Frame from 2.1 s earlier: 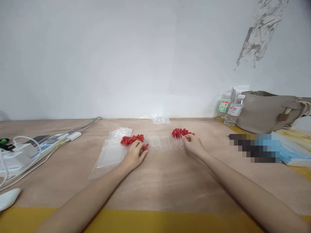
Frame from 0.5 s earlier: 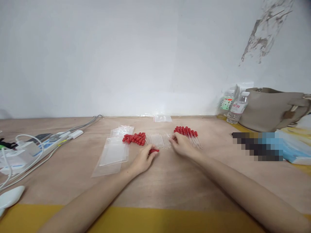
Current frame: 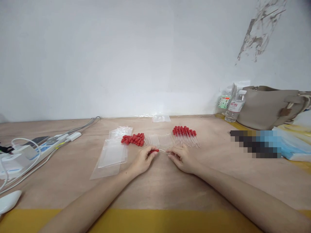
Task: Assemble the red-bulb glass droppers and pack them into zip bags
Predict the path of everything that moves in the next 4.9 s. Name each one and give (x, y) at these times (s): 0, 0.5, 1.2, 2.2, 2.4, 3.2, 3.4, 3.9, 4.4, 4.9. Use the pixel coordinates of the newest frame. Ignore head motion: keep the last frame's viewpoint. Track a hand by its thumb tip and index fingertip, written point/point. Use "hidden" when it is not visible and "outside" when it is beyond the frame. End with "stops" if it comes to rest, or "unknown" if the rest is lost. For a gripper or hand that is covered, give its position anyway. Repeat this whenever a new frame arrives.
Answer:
red rubber bulb: (155, 151) (156, 154) (156, 159) (171, 131) stops
clear glass dropper tube: (164, 151) (164, 155) (163, 160) (172, 138) (170, 137) (172, 141) stops
red rubber bulb: hidden hidden hidden hidden hidden hidden hidden (143, 138) (146, 139) (156, 153)
clear glass dropper tube: hidden hidden hidden hidden hidden hidden hidden hidden (176, 139) (176, 152)
left hand: (157, 152)/(158, 152) (159, 155)/(160, 156) (160, 160)/(161, 161) (143, 146)/(143, 143) (142, 145)/(143, 143) (140, 141)/(142, 140) (139, 142)/(142, 140) (140, 141)/(144, 139) (145, 144)/(148, 142) (154, 155)/(158, 153)
right hand: (170, 156)/(166, 153) (170, 158)/(166, 158) (167, 157)/(166, 163) (173, 134)/(176, 136) (172, 134)/(175, 137) (175, 139)/(175, 139) (178, 143)/(177, 142) (176, 146)/(177, 144) (176, 142)/(180, 143) (184, 157)/(189, 160)

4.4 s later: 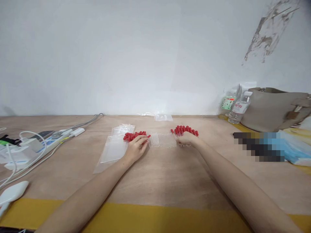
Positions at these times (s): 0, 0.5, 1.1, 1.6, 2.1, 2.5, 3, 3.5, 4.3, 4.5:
red rubber bulb: (147, 137) (157, 151) (158, 152) (158, 152) (160, 157) (160, 158) (159, 148) (176, 124) (173, 131) (173, 131)
clear glass dropper tube: (177, 138) (177, 151) (167, 155) (165, 153) (167, 157) (167, 158) (167, 151) (180, 130) hidden hidden
left hand: (146, 142)/(149, 140) (155, 153)/(159, 152) (159, 152)/(160, 154) (160, 153)/(160, 154) (163, 158)/(164, 160) (163, 160)/(162, 160) (157, 154)/(158, 145) (145, 146)/(147, 143) (144, 142)/(145, 142) (143, 140)/(145, 141)
right hand: (178, 141)/(181, 143) (185, 156)/(190, 160) (171, 156)/(174, 156) (169, 154)/(169, 156) (172, 156)/(173, 159) (169, 157)/(171, 162) (169, 152)/(168, 156) (180, 130)/(179, 132) (175, 137)/(176, 138) (175, 138)/(175, 138)

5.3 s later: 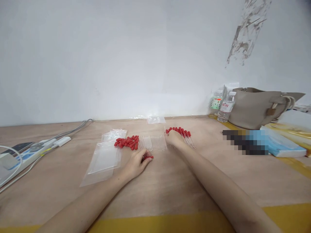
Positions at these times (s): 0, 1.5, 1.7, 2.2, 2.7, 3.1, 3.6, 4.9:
red rubber bulb: (149, 157) (152, 162) (152, 162) (152, 164) (177, 124) (170, 132) hidden hidden
clear glass dropper tube: (165, 134) (161, 162) (161, 161) (160, 163) (182, 134) (172, 138) hidden hidden
clear glass dropper tube: hidden hidden hidden hidden hidden hidden (165, 140) (162, 154)
left hand: (150, 157)/(150, 158) (155, 164)/(157, 164) (155, 164)/(156, 164) (156, 166)/(156, 166) (154, 161)/(153, 161) (153, 164)/(148, 167) (153, 164)/(150, 166) (154, 166)/(153, 163)
right hand: (166, 134)/(167, 137) (166, 161)/(163, 163) (166, 161)/(164, 163) (162, 161)/(163, 169) (179, 131)/(178, 139) (169, 134)/(172, 139) (165, 138)/(168, 141) (169, 156)/(163, 154)

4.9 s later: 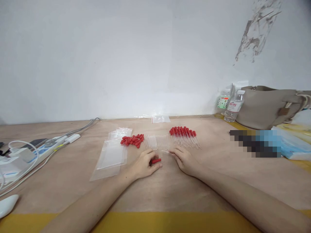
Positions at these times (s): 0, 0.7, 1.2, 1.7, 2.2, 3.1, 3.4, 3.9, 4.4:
red rubber bulb: (156, 161) (157, 154) (158, 159) (158, 160) (160, 155) (172, 133) hidden hidden hidden
clear glass dropper tube: (168, 152) (166, 155) (167, 158) (165, 160) (167, 157) (174, 139) hidden hidden hidden
red rubber bulb: hidden hidden hidden hidden hidden hidden hidden (134, 139) (143, 141)
clear glass dropper tube: hidden hidden hidden hidden hidden hidden hidden (169, 137) (170, 147)
left hand: (160, 164)/(158, 161) (159, 156)/(160, 156) (161, 160)/(162, 162) (162, 162)/(163, 161) (159, 157)/(161, 153) (154, 156)/(154, 155) (148, 152)/(148, 153) (138, 139)/(137, 137) (143, 144)/(145, 141)
right hand: (174, 154)/(168, 152) (170, 157)/(168, 159) (171, 159)/(170, 161) (168, 160)/(170, 164) (170, 157)/(170, 161) (172, 137)/(174, 140) (169, 140)/(169, 139) (170, 136)/(171, 138) (175, 152)/(170, 150)

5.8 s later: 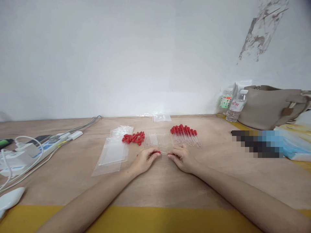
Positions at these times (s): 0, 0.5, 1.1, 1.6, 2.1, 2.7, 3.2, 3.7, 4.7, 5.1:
red rubber bulb: (157, 153) (157, 158) (162, 152) (169, 129) (170, 132) (170, 132) (170, 132) (170, 132) (170, 132) hidden
clear glass dropper tube: (165, 153) (165, 157) (170, 154) (171, 136) hidden hidden hidden hidden hidden hidden
red rubber bulb: (138, 155) (138, 155) (139, 153) (140, 151) (143, 151) (148, 149) (154, 151) (155, 155) (157, 159) (170, 131)
clear glass dropper tube: hidden hidden hidden hidden hidden (168, 137) (164, 151) (164, 155) (163, 159) (177, 136)
left hand: (159, 153)/(161, 155) (162, 159)/(162, 160) (157, 156)/(158, 150) (145, 152)/(143, 154) (146, 150)/(145, 151) (151, 151)/(151, 150) (157, 153)/(158, 154) (158, 156)/(160, 157) (160, 161)/(161, 162) (155, 156)/(155, 155)
right hand: (170, 155)/(168, 157) (169, 157)/(168, 159) (173, 154)/(173, 158) (169, 135)/(171, 138) (171, 137)/(173, 138) (171, 134)/(173, 137) (170, 156)/(168, 155) (170, 158)/(168, 160) (165, 158)/(167, 164) (179, 138)/(177, 139)

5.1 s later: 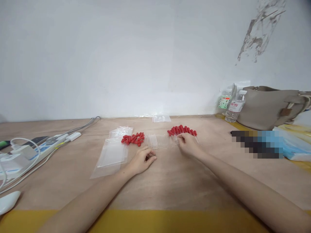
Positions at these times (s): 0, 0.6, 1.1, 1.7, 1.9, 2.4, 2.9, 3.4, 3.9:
red rubber bulb: hidden hidden hidden (135, 138) (135, 139) (150, 147) (154, 153) (157, 152) (157, 155)
clear glass dropper tube: hidden hidden (167, 140) (168, 131) (170, 132) (177, 144) (169, 152) (167, 153) (165, 157)
left hand: (155, 157)/(155, 157) (155, 157)/(155, 157) (142, 139)/(140, 139) (138, 138)/(137, 139) (137, 138)/(137, 139) (147, 149)/(151, 145) (156, 153)/(157, 154) (160, 155)/(160, 153) (159, 156)/(160, 157)
right hand: (179, 139)/(176, 140) (168, 137)/(170, 140) (167, 140)/(169, 142) (169, 134)/(170, 138) (172, 137)/(173, 140) (180, 145)/(177, 143) (174, 153)/(171, 154) (171, 156)/(169, 157) (169, 159)/(168, 163)

